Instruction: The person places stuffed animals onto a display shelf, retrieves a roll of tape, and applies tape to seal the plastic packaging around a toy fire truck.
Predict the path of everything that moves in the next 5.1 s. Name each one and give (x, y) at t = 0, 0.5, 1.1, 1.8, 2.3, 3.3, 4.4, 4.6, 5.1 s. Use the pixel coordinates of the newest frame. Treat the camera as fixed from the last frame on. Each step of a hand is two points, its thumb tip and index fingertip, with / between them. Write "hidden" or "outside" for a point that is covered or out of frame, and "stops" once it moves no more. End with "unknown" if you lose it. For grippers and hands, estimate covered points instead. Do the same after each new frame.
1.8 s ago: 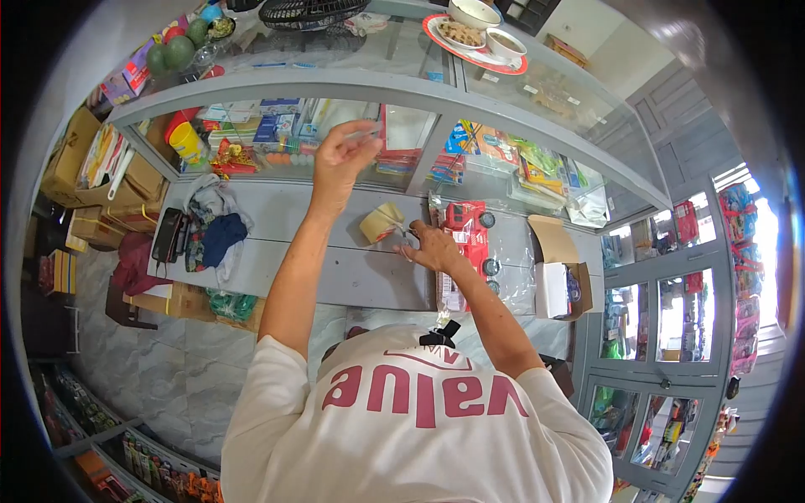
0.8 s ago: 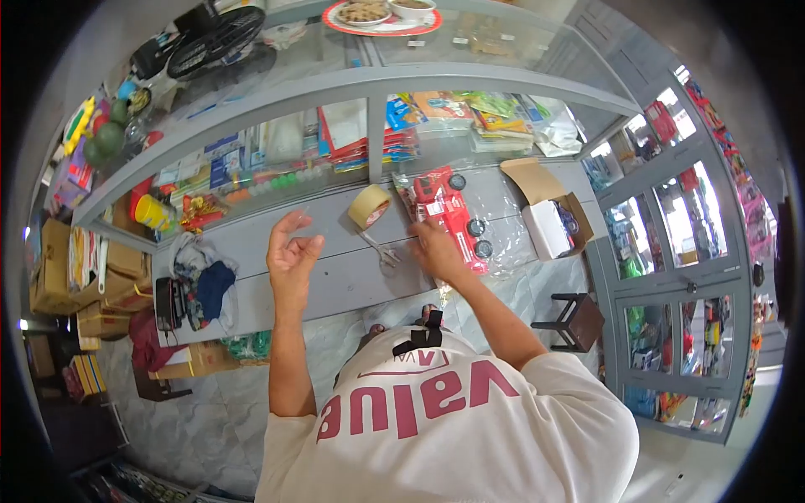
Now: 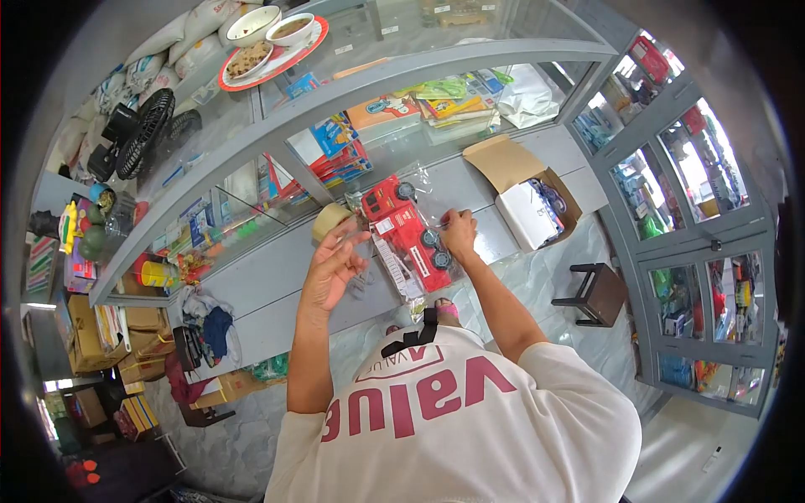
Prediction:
red toy fire truck in plastic packaging: (406, 235) (404, 239) (401, 239) (402, 250) (409, 259) (400, 246) (400, 243) (402, 244) (395, 246)
strip of clear tape: (351, 235) (334, 241) (327, 248) (359, 216) (436, 209) (418, 225) (430, 221) (431, 220) (420, 225)
left hand: (346, 245)/(351, 224) (336, 258)/(334, 236) (327, 259)/(323, 235) (352, 225)/(358, 189) (396, 182)/(403, 168) (377, 222)/(372, 221) (388, 232)/(385, 238) (393, 235)/(383, 241) (372, 246)/(364, 251)
right hand: (438, 228)/(448, 220) (429, 223)/(440, 223) (414, 225)/(421, 224) (417, 228)/(424, 216) (470, 205)/(431, 227) (457, 210)/(451, 221) (475, 199)/(470, 205) stops

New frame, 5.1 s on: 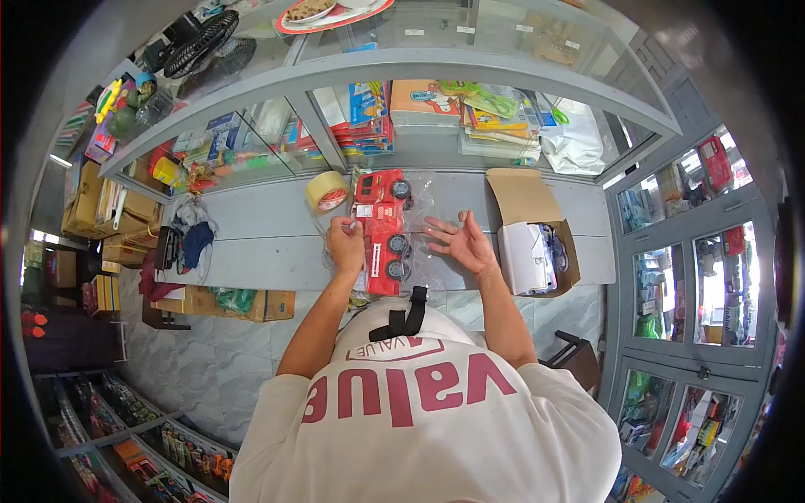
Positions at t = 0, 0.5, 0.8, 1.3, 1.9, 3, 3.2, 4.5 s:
red toy fire truck in plastic packaging: (381, 233) (375, 229) (372, 231) (339, 231) (330, 223) (342, 218) stops
strip of clear tape: (410, 221) (408, 218) (390, 212) (342, 210) (336, 205) (366, 208) (369, 213) hidden
left hand: (359, 223)/(350, 225) (396, 253)/(352, 215) (364, 248)/(345, 218) (341, 240)/(310, 220) (329, 268)/(335, 251) (344, 253)/(331, 233) (344, 253)/(331, 233) (330, 201)/(308, 181)
right hand: (472, 213)/(461, 218) (445, 210)/(433, 215) (413, 202)/(385, 199) (356, 198)/(329, 202) (348, 192)/(324, 200) (376, 204)/(379, 208) (377, 209)/(380, 213) (368, 216)/(374, 204)

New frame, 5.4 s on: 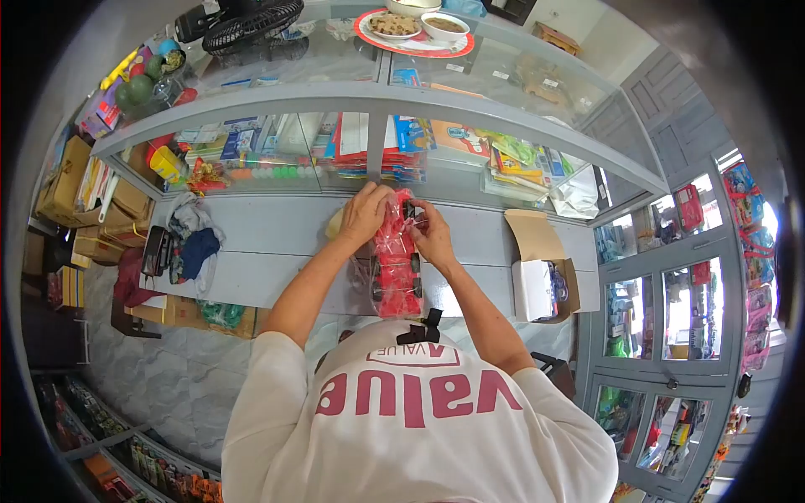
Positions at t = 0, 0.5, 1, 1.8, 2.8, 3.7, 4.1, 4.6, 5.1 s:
red toy fire truck in plastic packaging: (396, 254) (398, 253) (400, 255) (400, 257) (470, 247) (480, 244) (494, 237) (485, 235) (458, 232)
left hand: (387, 199)/(390, 196) (396, 219)/(397, 205) (397, 221)/(398, 205) (400, 210)/(396, 204) (412, 240)/(421, 206) (402, 255)/(403, 218) (422, 260)/(408, 193) (412, 232)/(414, 216) (366, 241)/(377, 221)
right hand: (411, 229)/(413, 203) (413, 321)/(404, 290) (411, 306)/(412, 303) (406, 291)/(421, 271) (493, 317)/(508, 282) (532, 294)/(558, 238) (583, 232)/(575, 221) (563, 244)/(544, 228) (515, 243)/(495, 238)

